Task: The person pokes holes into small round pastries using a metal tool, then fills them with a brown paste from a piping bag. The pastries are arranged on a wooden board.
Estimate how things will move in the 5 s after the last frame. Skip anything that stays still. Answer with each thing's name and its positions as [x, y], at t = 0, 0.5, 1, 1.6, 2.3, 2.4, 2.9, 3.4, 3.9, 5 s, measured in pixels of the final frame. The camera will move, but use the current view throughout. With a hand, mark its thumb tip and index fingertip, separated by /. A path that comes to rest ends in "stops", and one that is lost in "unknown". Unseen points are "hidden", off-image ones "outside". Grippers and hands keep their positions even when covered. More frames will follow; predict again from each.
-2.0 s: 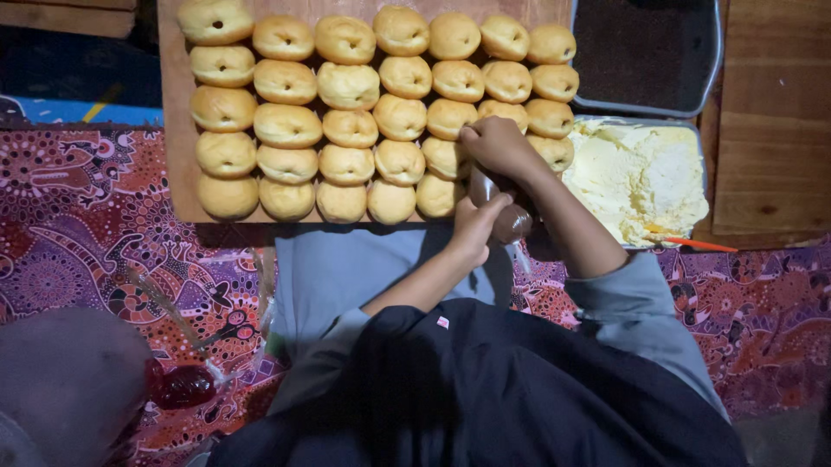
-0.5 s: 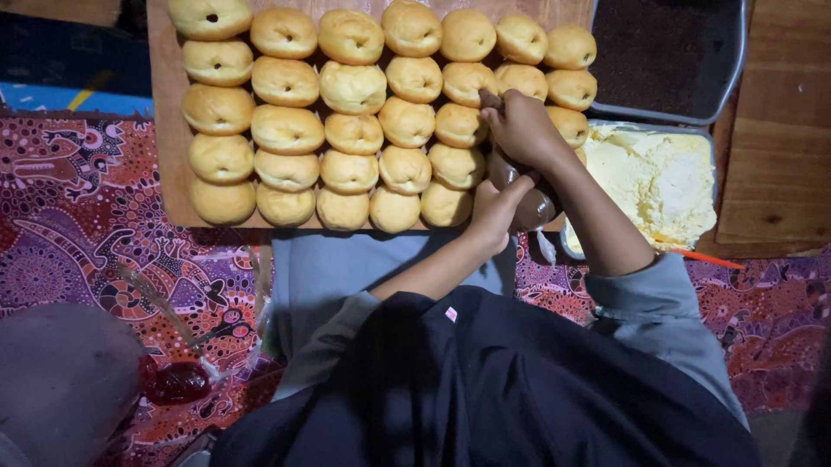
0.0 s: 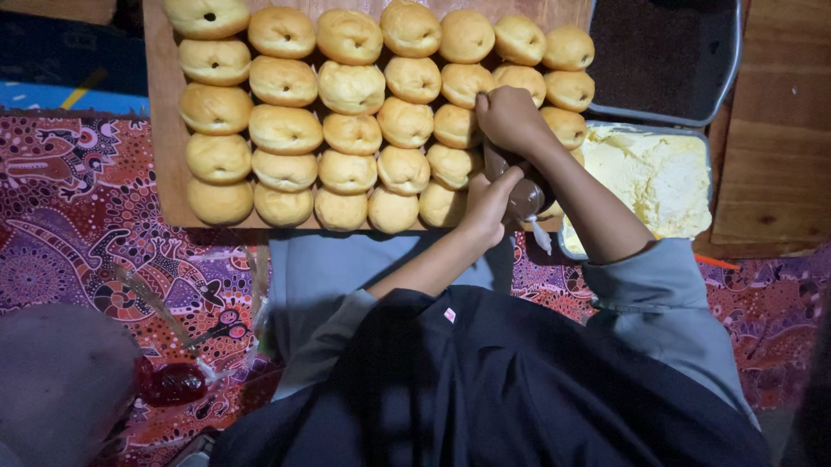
piping bag of brown paste: [514, 182] [531, 183] [543, 150] [531, 136] [529, 130] [528, 131] [525, 129] [515, 188] [408, 318] [351, 321]
left hand: [520, 171]/[524, 168] [540, 184]/[534, 182] [563, 157]/[550, 146] [540, 138]/[536, 133] [531, 131]/[531, 129] [531, 129]/[530, 125] [530, 129]/[528, 124] [528, 204]/[517, 184] [421, 326]/[429, 303] [362, 341]/[366, 328]
right hand: [478, 97]/[489, 113] [494, 130]/[513, 113] [498, 94]/[510, 86] [484, 79]/[502, 72] [486, 63]/[501, 66] [489, 62]/[500, 68] [482, 55]/[497, 71] [493, 141]/[507, 120] [391, 265]/[397, 251] [344, 265]/[346, 267]

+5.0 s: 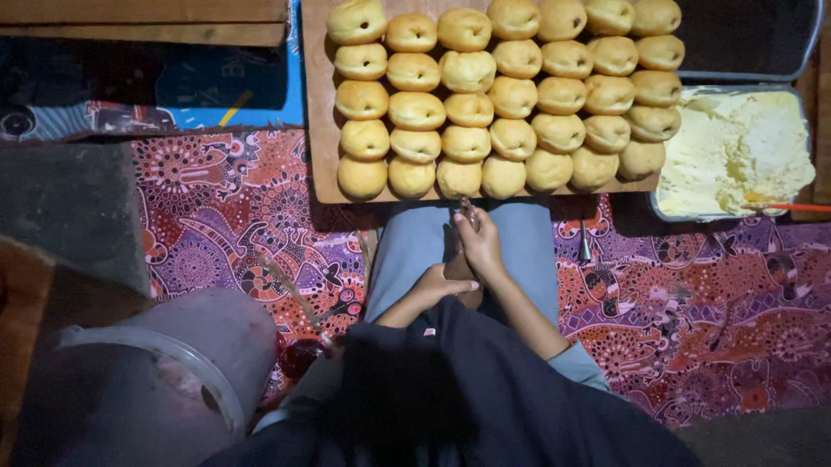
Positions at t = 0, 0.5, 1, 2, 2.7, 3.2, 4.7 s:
piping bag of brown paste: [462, 269] [460, 264] [457, 259] [492, 231] [494, 226] [495, 225] [506, 220]
left hand: [473, 286]/[473, 278] [472, 279]/[473, 271] [470, 273]/[470, 265] [507, 240]/[508, 233] [508, 232]/[509, 227] [508, 230]/[511, 221] [526, 235]/[522, 217]
right hand: [457, 216]/[458, 219] [460, 205]/[460, 207] [470, 199]/[464, 206] [471, 170]/[483, 170] [475, 162]/[491, 168] [475, 156]/[479, 153] [484, 169]/[499, 146]

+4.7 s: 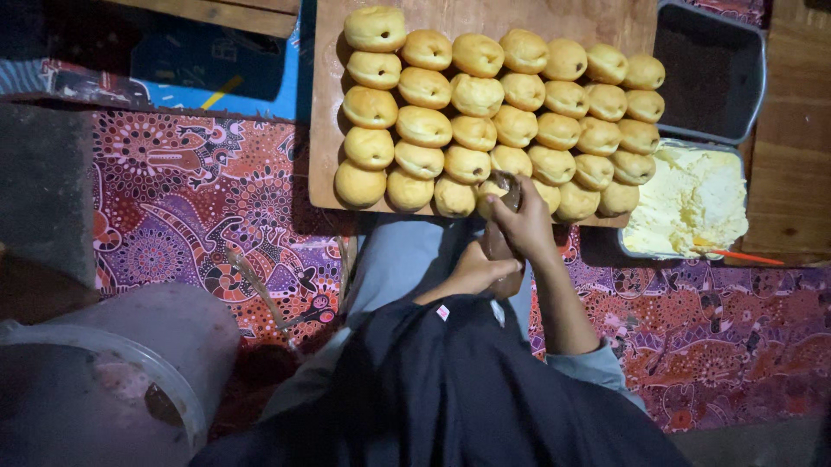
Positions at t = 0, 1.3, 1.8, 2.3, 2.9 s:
piping bag of brown paste: [501, 249] [505, 219] [507, 215] [511, 218] [522, 209]
left hand: [518, 265]/[514, 246] [522, 227]/[520, 223] [521, 216]/[522, 221] [525, 226]/[521, 221] [539, 222]/[539, 213]
right hand: [488, 198]/[504, 176] [487, 157]/[489, 156] [485, 148]/[489, 161] [488, 154]/[498, 161] [495, 148]/[509, 137]

